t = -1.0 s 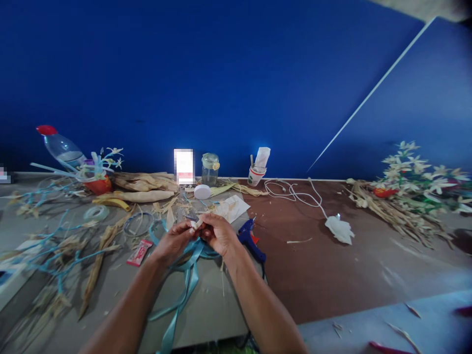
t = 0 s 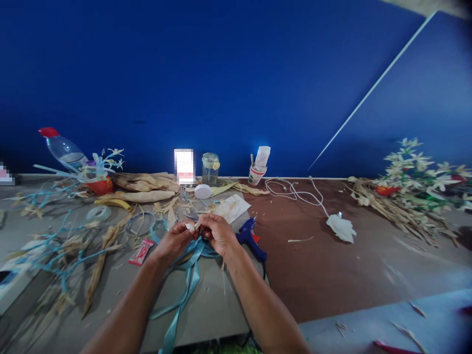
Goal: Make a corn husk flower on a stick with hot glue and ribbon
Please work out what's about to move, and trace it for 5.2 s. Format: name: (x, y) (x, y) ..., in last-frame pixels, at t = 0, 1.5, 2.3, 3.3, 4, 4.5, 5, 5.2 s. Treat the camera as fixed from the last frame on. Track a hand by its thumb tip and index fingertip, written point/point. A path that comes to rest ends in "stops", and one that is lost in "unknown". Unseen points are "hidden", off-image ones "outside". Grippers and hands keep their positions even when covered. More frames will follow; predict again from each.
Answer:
small corn husk flower: (193, 226) (193, 221) (199, 227) (193, 217) (196, 215) (194, 216) stops
right hand: (200, 220)/(201, 223) (214, 205)/(210, 214) (202, 219)/(204, 224) (198, 223)/(198, 221) (196, 224)/(198, 224) (195, 223)/(198, 223) (193, 222)/(194, 226) (193, 222)/(194, 228)

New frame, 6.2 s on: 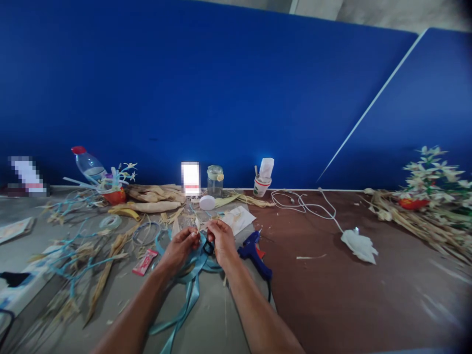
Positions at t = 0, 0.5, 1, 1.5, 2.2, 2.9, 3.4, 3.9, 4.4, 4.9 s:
small corn husk flower: (198, 225) (170, 213) (170, 213) (170, 213) (176, 215) (177, 217) (188, 221) (176, 218) stops
left hand: (198, 234)/(197, 237) (174, 222)/(174, 223) (174, 222)/(171, 225) (175, 227)/(172, 225) (182, 225)/(184, 226) (178, 222)/(185, 227) (189, 229)/(193, 229) (177, 221)/(186, 227) stops
right hand: (208, 222)/(208, 228) (216, 217)/(213, 224) (214, 208)/(212, 209) (205, 223)/(205, 222) (205, 216)/(205, 218) (202, 212)/(202, 217) (202, 220)/(202, 223) (207, 217)/(208, 218) (200, 213)/(199, 215) (202, 213)/(200, 218)

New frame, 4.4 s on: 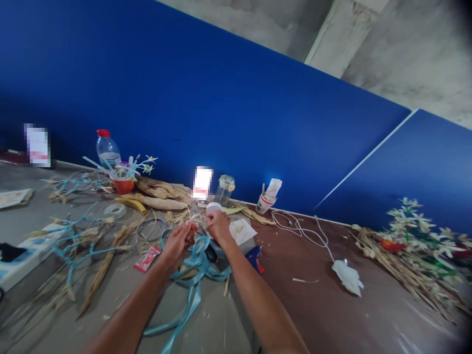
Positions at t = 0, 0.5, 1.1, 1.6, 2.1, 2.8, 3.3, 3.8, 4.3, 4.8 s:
small corn husk flower: (192, 217) (188, 219) (190, 218) (201, 223) (203, 223) (207, 225) (206, 226) (211, 229) stops
corn husk petal: hidden hidden hidden (208, 224) (214, 225) (216, 227) (217, 228) (219, 225) hidden hidden
left hand: (192, 221)/(197, 229) (192, 221)/(197, 229) (192, 222)/(197, 229) (205, 231)/(204, 233) (206, 232)/(205, 236) (208, 235)/(206, 233) (207, 234)/(205, 230) (208, 239)/(207, 237) stops
right hand: (208, 218)/(206, 219) (211, 218)/(208, 222) (208, 229)/(208, 230) (209, 225)/(209, 227) (212, 230)/(212, 232) (217, 227)/(215, 229) (218, 226)/(216, 229) (215, 230)/(215, 232) stops

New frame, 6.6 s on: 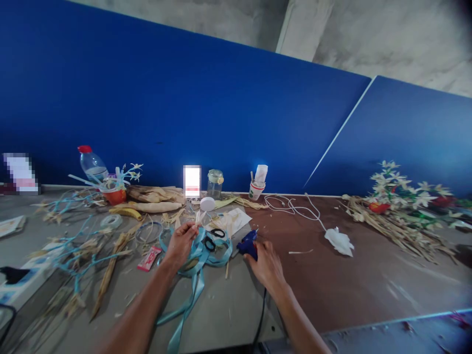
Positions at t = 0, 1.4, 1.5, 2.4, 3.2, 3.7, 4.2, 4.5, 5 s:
blue hot glue gun: (249, 245) (220, 232) (220, 232) (218, 236) stops
right hand: (250, 255)/(254, 246) (218, 243)/(215, 245) (218, 243)/(216, 245) (215, 248)/(217, 246) stops

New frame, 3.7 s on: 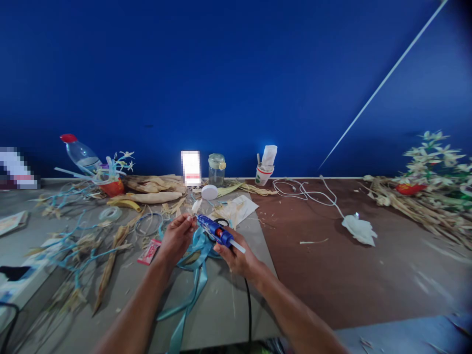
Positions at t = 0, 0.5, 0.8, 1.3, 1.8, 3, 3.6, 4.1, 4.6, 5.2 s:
blue hot glue gun: (218, 233) (216, 232) (218, 232) (218, 232) (220, 230) (215, 235) (228, 228) (261, 235) (264, 241) (264, 241)
right hand: (215, 246)/(216, 241) (215, 246)/(217, 242) (215, 246)/(216, 241) (216, 246)/(217, 241) (217, 241)/(220, 239) (215, 249)/(216, 243) (225, 241)/(227, 231) (264, 245)/(265, 236) (210, 212)/(207, 215) (208, 213)/(211, 216)

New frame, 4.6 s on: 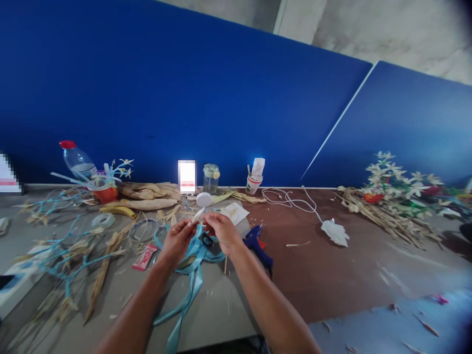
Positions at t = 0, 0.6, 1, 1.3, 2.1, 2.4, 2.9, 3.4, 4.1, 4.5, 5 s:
right hand: (208, 215)/(204, 219) (206, 217)/(208, 220) (206, 219)/(207, 222) (207, 218)/(207, 221) (206, 219)/(206, 222) (205, 220)/(203, 222) (196, 226)/(198, 225) (198, 227)/(199, 227) (202, 224)/(202, 227) (200, 225)/(200, 230) (202, 225)/(203, 227)

